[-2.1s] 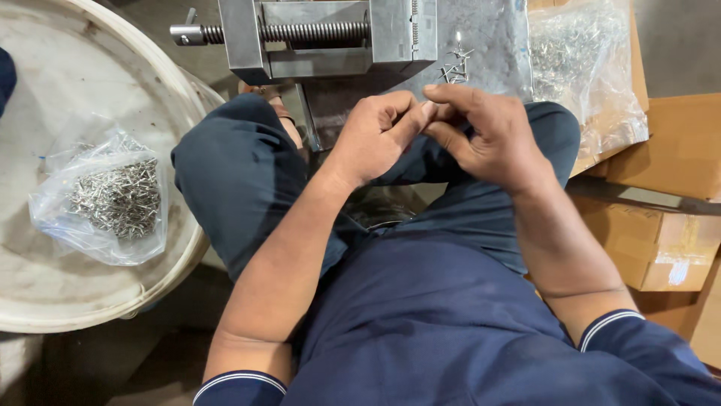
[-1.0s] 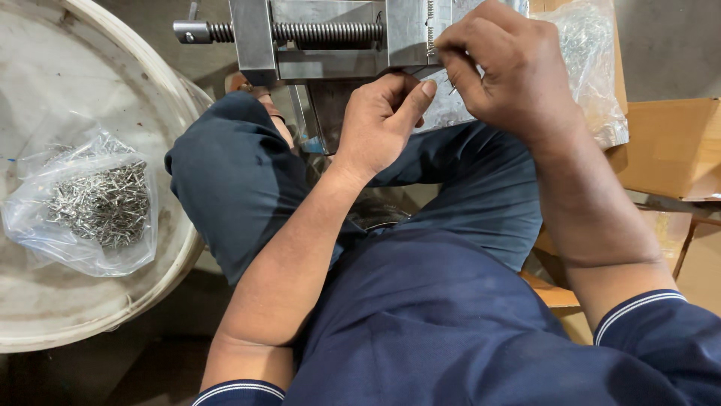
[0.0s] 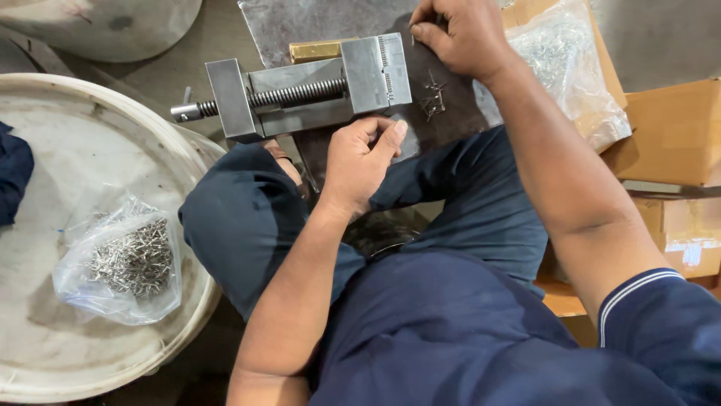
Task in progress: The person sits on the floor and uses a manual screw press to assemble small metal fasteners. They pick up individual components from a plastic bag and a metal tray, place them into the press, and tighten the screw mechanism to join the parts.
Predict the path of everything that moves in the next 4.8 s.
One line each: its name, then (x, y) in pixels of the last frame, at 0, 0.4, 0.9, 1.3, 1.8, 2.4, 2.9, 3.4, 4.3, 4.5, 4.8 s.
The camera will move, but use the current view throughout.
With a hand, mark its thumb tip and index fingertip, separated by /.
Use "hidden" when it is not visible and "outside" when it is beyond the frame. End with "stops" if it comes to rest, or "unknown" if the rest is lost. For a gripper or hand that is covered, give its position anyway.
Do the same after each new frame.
small metal pin: (412, 37) (412, 113) (412, 76) (403, 77) hidden hidden hidden hidden hidden hidden hidden
small metal pin: hidden hidden hidden hidden hidden hidden (436, 74) (442, 90) (415, 84) stops
left hand: (403, 125)/(404, 136) (414, 122)/(420, 125) (415, 118)/(416, 119) (418, 117)/(417, 121) (410, 119)/(412, 118) (414, 118)/(414, 116) (416, 121)/(415, 119) (419, 119)/(418, 109) (416, 106)/(422, 125) (416, 107)/(424, 122) (416, 110)/(426, 117)
right hand: (420, 31)/(422, 21) (415, 108)/(423, 104) (425, 75)/(429, 73) (416, 73)/(418, 73) (451, 68)/(452, 67) (464, 80)/(463, 68) (444, 75)/(446, 68) (453, 88)/(453, 96) (426, 85)/(427, 83) (423, 85)/(425, 84) (419, 87)/(422, 73)

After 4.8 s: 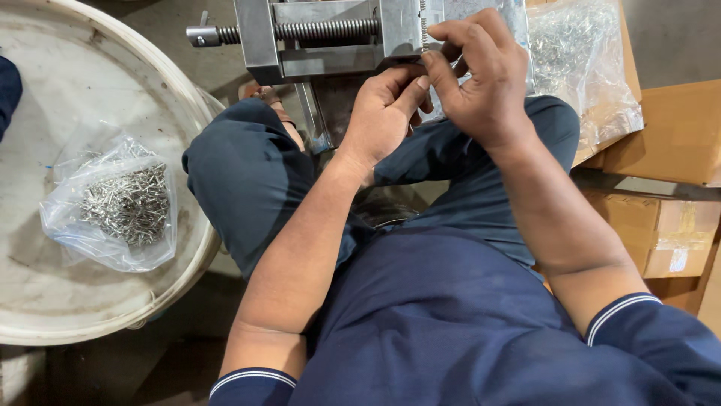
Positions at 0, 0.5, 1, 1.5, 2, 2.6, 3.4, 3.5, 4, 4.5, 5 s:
small metal pin: hidden hidden hidden hidden hidden hidden (456, 81) (440, 89) (440, 95) (441, 84) (429, 66)
left hand: (425, 79)/(434, 88) (420, 80)/(427, 83) (425, 84)/(429, 85) (427, 87)/(428, 90) (429, 89)/(429, 90) (431, 86)/(431, 85) (433, 90)/(431, 90) (432, 89)/(432, 94) (424, 73)/(432, 106) (437, 93)/(435, 111) (429, 79)/(437, 90)
right hand: (432, 52)/(436, 37) (472, 48)/(477, 47) (463, 68)/(466, 61) (467, 61)/(470, 58) (463, 80)/(467, 76) (480, 63)/(485, 62) (455, 76)/(467, 76) (446, 82)/(459, 83) (438, 91)/(458, 90) (446, 82)/(457, 82) (439, 67)/(449, 65)

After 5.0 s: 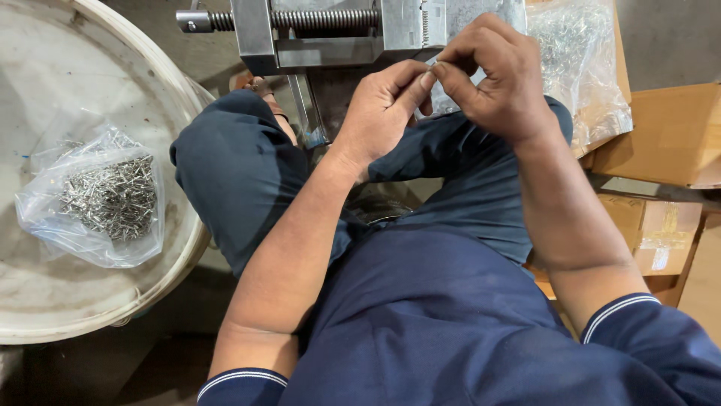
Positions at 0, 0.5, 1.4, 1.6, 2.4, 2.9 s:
steel screw vise: (335, 23) (335, 23) (335, 23) (335, 23) (368, 39) (376, 40)
small metal pin: (431, 64) (431, 48) (428, 46) (428, 46) hidden hidden
left hand: (432, 77)/(438, 89) (426, 61)/(423, 98) (421, 62)/(425, 87) (423, 69)/(425, 91) (209, 16)/(227, 29) (238, 24)/(244, 21)
right hand: (441, 65)/(452, 63) (440, 57)/(448, 52) (426, 51)/(447, 29) (423, 56)/(448, 24) (437, 78)/outside (442, 80)/outside

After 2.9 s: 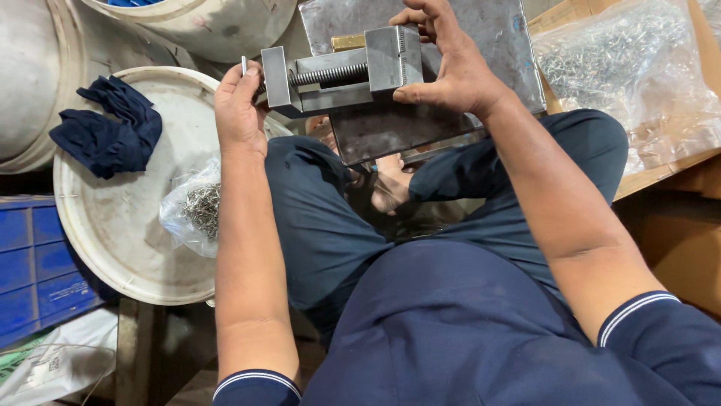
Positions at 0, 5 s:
steel screw vise: (340, 73) (359, 106)
brass bar: (348, 42) (438, 54)
left hand: (252, 70)/(256, 68) (412, 120)/(405, 64)
right hand: (398, 101)/(411, 8) (470, 16)/(457, 58)

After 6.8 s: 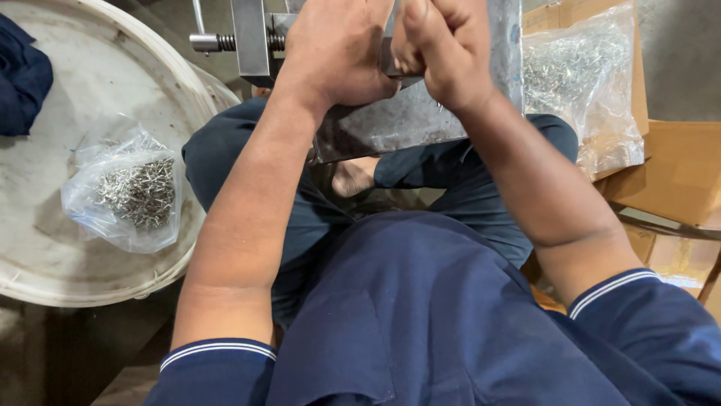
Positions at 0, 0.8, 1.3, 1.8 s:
brass bar: (403, 56) (411, 30) (413, 11) hidden
left hand: (392, 64)/(392, 9) (394, 70)/(382, 21) (394, 75)/(388, 6) (390, 80)/(386, 16)
right hand: (426, 0)/(427, 61) outside/(423, 27) outside/(420, 12) unknown

